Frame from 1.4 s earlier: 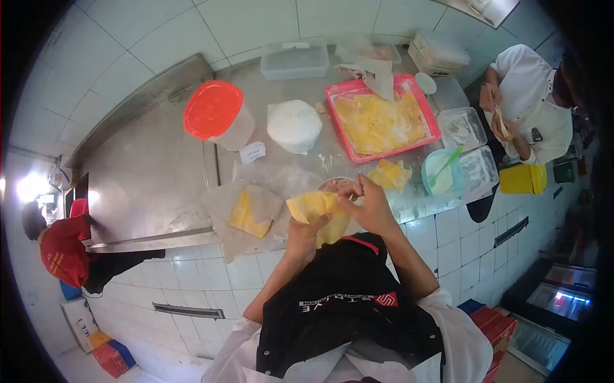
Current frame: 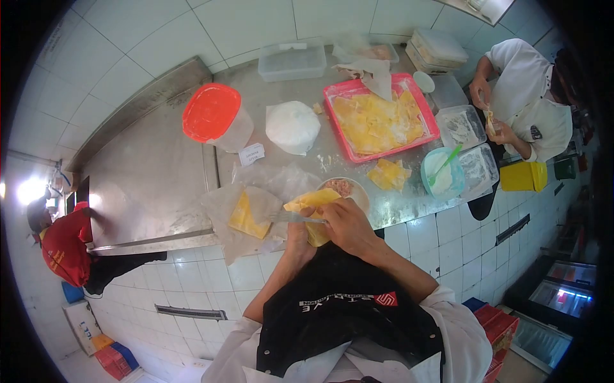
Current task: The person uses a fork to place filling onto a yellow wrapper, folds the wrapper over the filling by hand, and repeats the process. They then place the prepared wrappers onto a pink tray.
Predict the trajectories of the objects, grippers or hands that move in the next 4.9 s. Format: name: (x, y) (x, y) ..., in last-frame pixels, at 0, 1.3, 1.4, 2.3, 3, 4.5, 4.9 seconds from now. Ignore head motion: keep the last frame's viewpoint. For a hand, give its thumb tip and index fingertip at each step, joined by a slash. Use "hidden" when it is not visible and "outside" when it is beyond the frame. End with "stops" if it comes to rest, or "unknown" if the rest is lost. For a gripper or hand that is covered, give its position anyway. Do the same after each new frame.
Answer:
stack of yellow wrappers: (315, 216) (291, 200) (293, 198) (274, 208) (269, 208) (279, 206) (275, 210)
metal fork: (299, 219) (371, 210) (363, 242) hidden hidden hidden hidden
pink tray: (381, 117) (381, 117) (381, 117) (381, 117) (381, 117) (393, 94) (388, 97)
crumpled white wrapping sheet: (372, 76) (372, 76) (372, 76) (372, 76) (344, 68) (349, 72) (349, 72)
yellow wrapper: (313, 199) (324, 214) (321, 222) (376, 116) hidden hidden hidden
left hand: (308, 206)/(316, 200) (279, 197)/(291, 184) (279, 195)/(291, 184) (253, 202)/(264, 190) (247, 204)/(258, 193) (260, 197)/(270, 186) (256, 194)/(269, 185)
right hand: (327, 225)/(325, 215) (358, 220)/(375, 216) (354, 239)/(368, 229) (382, 123)/(386, 110) (354, 70)/(367, 61) (374, 98)/(381, 92) (367, 111)/(377, 104)

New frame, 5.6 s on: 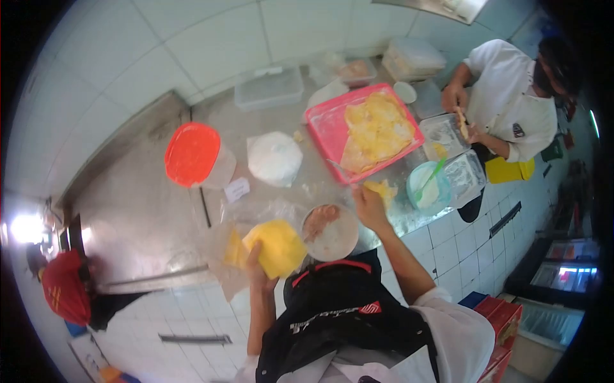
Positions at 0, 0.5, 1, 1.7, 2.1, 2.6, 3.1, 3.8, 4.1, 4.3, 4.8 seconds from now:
stack of yellow wrappers: (275, 247) (278, 248) (277, 248) (282, 249) (295, 254) (299, 260) (301, 260) (302, 251) (302, 250) stops
metal fork: hidden (332, 239) (334, 245) (328, 250) (341, 240) (348, 243) (333, 247) (334, 248) (339, 250) (359, 241) (349, 239)
yellow wrapper: hidden hidden hidden hidden hidden hidden (300, 254) (298, 235) (297, 233) (291, 232) (306, 233)
left hand: (256, 242)/(267, 231) (261, 249)/(270, 234) (257, 251)/(268, 234) (262, 251)/(273, 235) (276, 254)/(287, 237) (284, 268)/(295, 240) (289, 273)/(297, 244) (295, 254)/(295, 236) (306, 248)/(297, 232) (301, 246)/(291, 229) (284, 244)/(297, 231)
right hand: (355, 190)/(354, 194) (349, 250)/(341, 240) (350, 254)/(344, 248) (346, 256)/(338, 250) (356, 248)/(345, 242) (363, 247)/(354, 241) (360, 251)/(353, 246) (352, 255)/(349, 248) (360, 258)/(359, 251) (372, 257)/(376, 248) (325, 235)/(335, 228)

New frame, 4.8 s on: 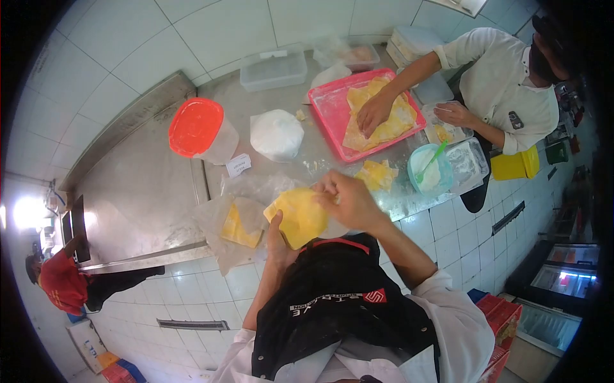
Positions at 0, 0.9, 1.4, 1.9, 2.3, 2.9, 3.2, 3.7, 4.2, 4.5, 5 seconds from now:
stack of yellow wrappers: (296, 216) (272, 224) (275, 223) (283, 221) (295, 229) (266, 225) (269, 225) (270, 224) (275, 224) (288, 233) (290, 234)
metal fork: (347, 212) (334, 212) (334, 213) (332, 212) (324, 212) (327, 218) (328, 216) (331, 219) (334, 225) (323, 219) (330, 221)
yellow wrapper: (304, 205) (341, 117) stops
left hand: (281, 212)/(295, 201) (262, 227)/(264, 211) (265, 226)/(268, 211) (271, 226)/(276, 208) (274, 243)/(290, 214) (249, 242)/(255, 213) (253, 243)/(258, 213) (254, 240)/(261, 211) (259, 239)/(268, 211) (267, 245)/(282, 219) (265, 247)/(282, 219)
right hand: (321, 199)/(331, 193) (350, 225)/(342, 214) (351, 226)/(344, 216) (352, 223)/(343, 216) (346, 222)/(336, 214) (345, 228)/(338, 221) (346, 227)/(340, 223) (344, 225)/(338, 223) (351, 228)/(345, 227) (345, 225)/(336, 219) (351, 224)/(343, 220)

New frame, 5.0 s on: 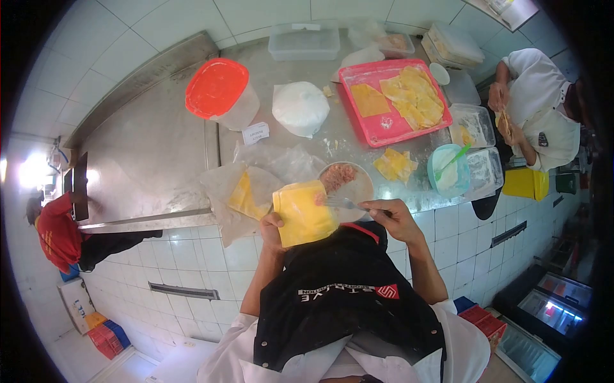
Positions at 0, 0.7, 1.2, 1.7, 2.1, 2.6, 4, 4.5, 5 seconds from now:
stack of yellow wrappers: (304, 213) (271, 204) (275, 205) (279, 204) (282, 203) (309, 211) (307, 202) (313, 201) (305, 195)
metal fork: (349, 205) (361, 205) (366, 195) (347, 202) (349, 205) (337, 199) (340, 199) (342, 201) (363, 210)
left hand: (276, 223)/(297, 195) (249, 219)/(260, 189) (253, 219)/(264, 189) (258, 218)/(268, 187) (260, 217)/(272, 188) (281, 221)/(301, 193) (293, 210)/(305, 186) (318, 197)/(311, 181) (310, 193)/(304, 178)
right hand: (371, 212)/(362, 205) (375, 205)/(373, 205) (369, 198)/(367, 194) (359, 210)/(355, 207) (364, 212)/(359, 206) (358, 209)/(351, 200) (360, 214)/(353, 201) (362, 219)/(355, 203) (380, 221)/(385, 218)

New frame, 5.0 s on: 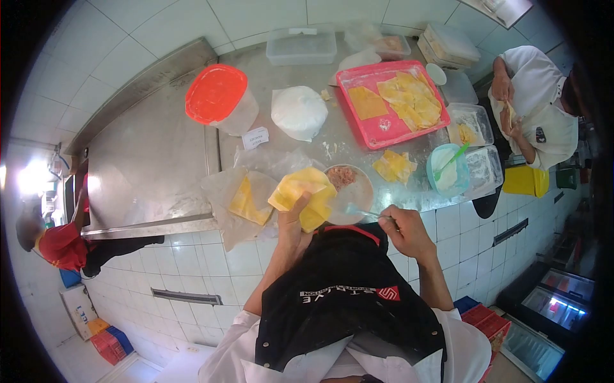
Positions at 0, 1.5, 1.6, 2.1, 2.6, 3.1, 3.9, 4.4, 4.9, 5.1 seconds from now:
stack of yellow wrappers: (305, 198) (280, 200) (281, 200) (289, 197) (290, 197) (313, 211) (310, 209) (314, 207) stops
metal fork: (363, 212) (353, 194) (347, 198) (344, 205) (346, 213) (342, 196) (355, 197) (357, 197) (354, 206) (356, 207)
yellow wrapper: (301, 187) (377, 124) stops
yellow wrapper: hidden hidden hidden hidden hidden hidden hidden (314, 205) (315, 194) (312, 193)
left hand: (310, 196)/(303, 181) (278, 209)/(278, 189) (279, 208)/(280, 188) (283, 208)/(287, 185) (280, 211)/(289, 184) (286, 221)/(311, 195) (293, 229)/(309, 196) (295, 224)/(315, 193) (324, 205)/(316, 185) (326, 203)/(314, 184)
right hand: (380, 222)/(385, 219) (369, 211)/(362, 198) (365, 214)/(358, 201) (362, 218)/(356, 209) (362, 220)/(356, 216) (365, 208)/(356, 199) (381, 204)/(375, 199) (382, 209)/(382, 204) (371, 218)/(370, 207) (376, 221)/(373, 208)

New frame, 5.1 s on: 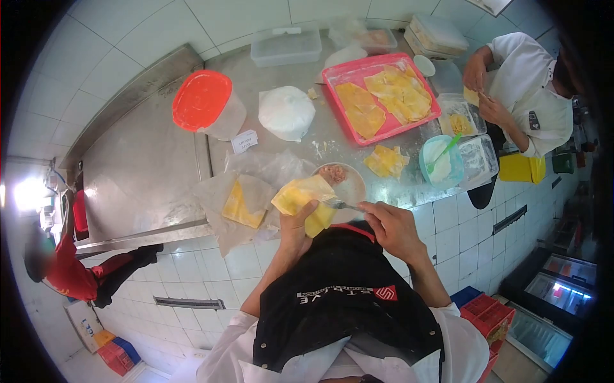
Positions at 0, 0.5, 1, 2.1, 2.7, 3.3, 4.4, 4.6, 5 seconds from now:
stack of yellow wrappers: (307, 204) (308, 207) (287, 202) (281, 200) (300, 212) (285, 206) (291, 207) stops
metal fork: (346, 206) hidden hidden (340, 196) (327, 197) (352, 189) (357, 184) (348, 192) (348, 202)
yellow wrapper: (302, 193) (304, 197) (369, 115) stops
left hand: (316, 203)/(304, 185) (318, 208)/(308, 188) (293, 209)/(285, 190) (278, 212)/(279, 187) (279, 226)/(296, 194) (268, 222)/(281, 193) (276, 219)/(290, 192) stops
right hand: (368, 219)/(364, 206) (328, 194)/(335, 182) (391, 121)/(400, 122) (357, 211)/(351, 204) (351, 206)/(342, 200) (374, 198)/(364, 194) (374, 201)/(366, 188) (368, 212)/(360, 202) (366, 207)/(355, 200)

